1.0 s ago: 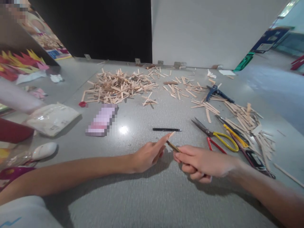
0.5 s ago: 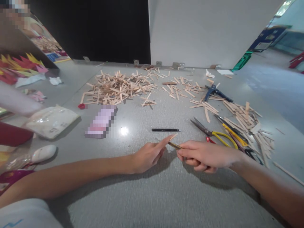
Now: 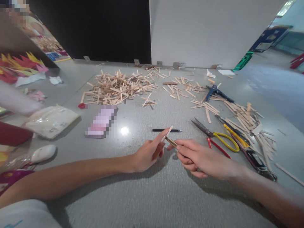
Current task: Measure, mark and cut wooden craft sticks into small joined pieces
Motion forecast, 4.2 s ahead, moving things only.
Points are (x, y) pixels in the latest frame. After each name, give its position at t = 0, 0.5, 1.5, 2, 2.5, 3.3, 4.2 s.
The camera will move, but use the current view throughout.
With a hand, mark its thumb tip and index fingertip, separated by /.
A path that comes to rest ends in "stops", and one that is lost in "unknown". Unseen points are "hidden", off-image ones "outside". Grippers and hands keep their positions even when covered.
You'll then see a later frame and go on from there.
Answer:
wooden craft stick: (168, 133) (168, 133) (171, 137) (170, 136) (170, 137) (166, 147) (165, 147)
left hand: (161, 154)/(170, 129) (163, 144)/(166, 123) (158, 148)/(167, 146) (159, 146)/(166, 149) (161, 145)/(165, 150) (173, 158)/(171, 141) (172, 160)/(166, 143)
right hand: (172, 146)/(168, 153) (176, 148)/(172, 145) (169, 153)/(169, 161) (169, 151)/(165, 157) unknown

